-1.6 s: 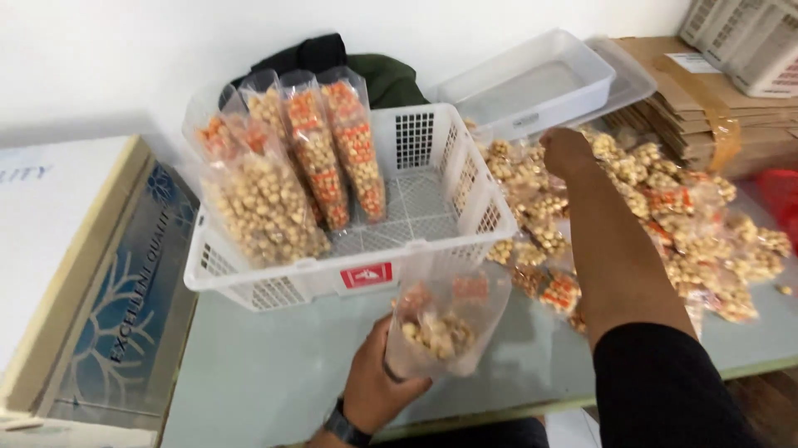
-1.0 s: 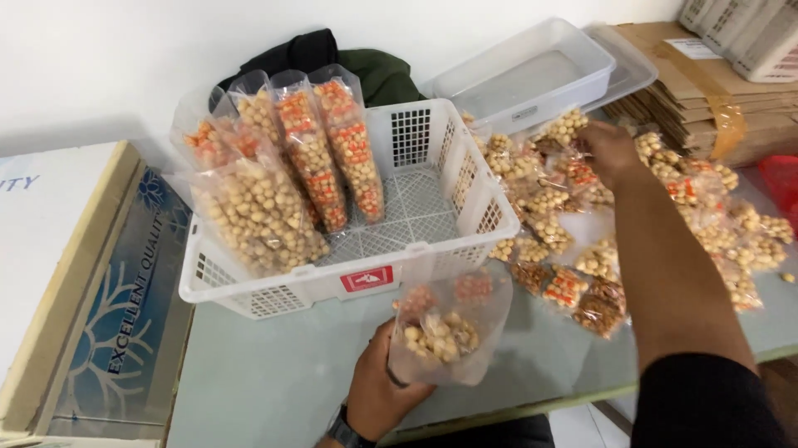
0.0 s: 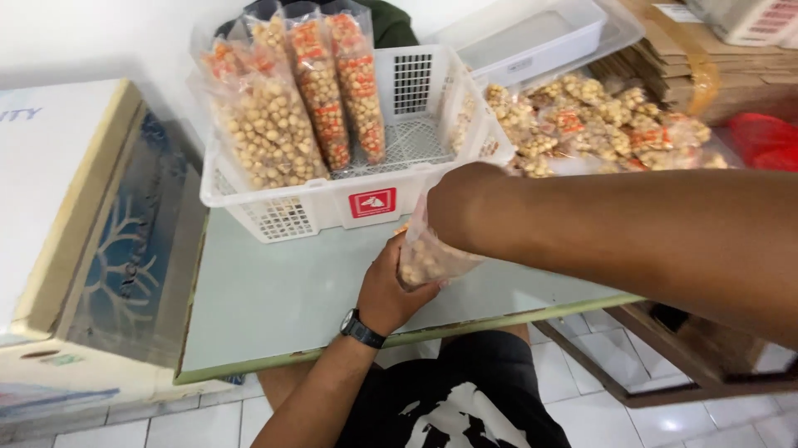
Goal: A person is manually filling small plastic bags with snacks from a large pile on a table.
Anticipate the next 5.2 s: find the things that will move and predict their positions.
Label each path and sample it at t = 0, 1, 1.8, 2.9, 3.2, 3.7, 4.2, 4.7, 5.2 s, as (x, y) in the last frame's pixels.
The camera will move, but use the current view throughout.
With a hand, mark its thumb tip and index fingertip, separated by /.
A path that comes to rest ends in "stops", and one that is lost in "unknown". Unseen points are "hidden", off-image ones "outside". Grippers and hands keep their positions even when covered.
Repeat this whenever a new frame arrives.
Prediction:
large clear plastic bag: (430, 249) (438, 240) (440, 229) (436, 233) (442, 232) (452, 238) stops
small packet of beige snack balls: hidden hidden hidden (531, 86) (576, 50) (457, 194) hidden hidden hidden
right hand: (464, 218)/(455, 227) (442, 217)/(434, 222) (450, 167)/(445, 176) (531, 98)/(535, 85) (566, 57)/(577, 48) (480, 183)/(488, 180) (452, 219)/(473, 214) (467, 247)/(470, 216) (494, 228)/(495, 222)

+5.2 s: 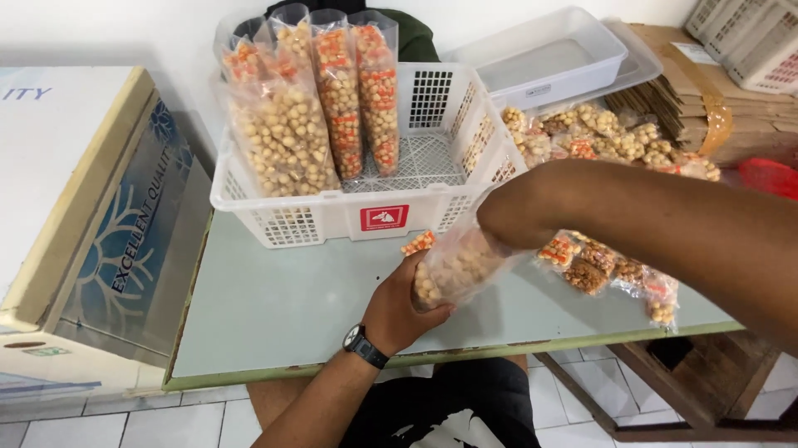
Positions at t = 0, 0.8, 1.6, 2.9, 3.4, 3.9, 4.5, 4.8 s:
small packet of beige snack balls: hidden hidden hidden (538, 90) (513, 128) (464, 249) hidden hidden
left hand: (456, 307)/(431, 245) (435, 291)/(414, 247) (436, 295)/(420, 250) (437, 292)/(417, 248) (440, 293)/(419, 244) (441, 299)/(419, 248) (445, 310)/(415, 240) (446, 311)/(416, 240)
right hand: (506, 252)/(506, 245) (498, 217)/(491, 210) (476, 273)/(471, 253) (556, 96)/(551, 97) (531, 125)/(528, 115) (462, 227)/(466, 229) (429, 251)/(451, 259) (450, 237)/(444, 246)

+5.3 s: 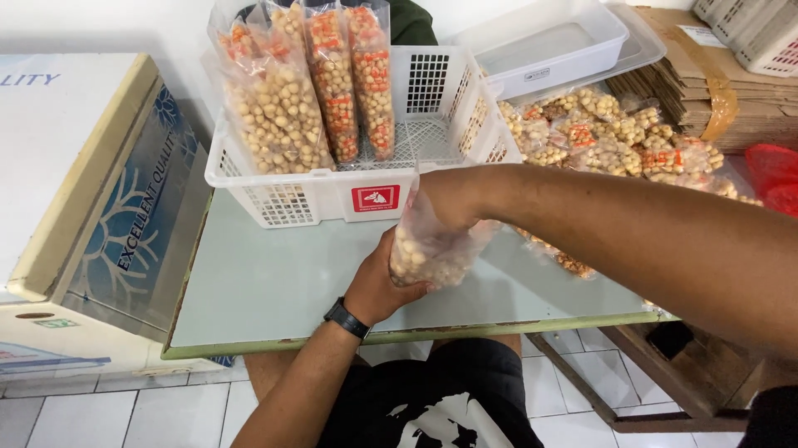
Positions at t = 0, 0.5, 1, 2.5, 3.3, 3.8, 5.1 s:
right hand: (427, 224)/(433, 239) (439, 193)/(442, 220) (584, 86)/(575, 93) (481, 217)/(460, 221) (424, 229)/(427, 237) (581, 3)/(577, 29) (511, 168)/(502, 148)

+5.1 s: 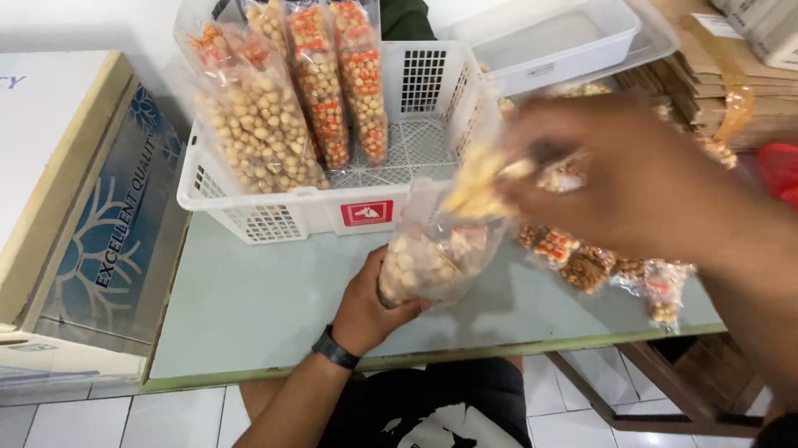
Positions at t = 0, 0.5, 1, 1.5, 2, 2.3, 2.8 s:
small packet of beige snack balls: (484, 183) (463, 267) hidden hidden hidden hidden hidden
small packet of beige snack balls: hidden hidden hidden hidden (653, 102) (670, 53) (457, 215)
right hand: (511, 196)/(500, 172) (449, 237)/(470, 234) (444, 255)/(454, 250) (640, 75)/(653, 87) (660, 103)/(659, 99) (659, 68)/(680, 32) (445, 188)/(470, 195)

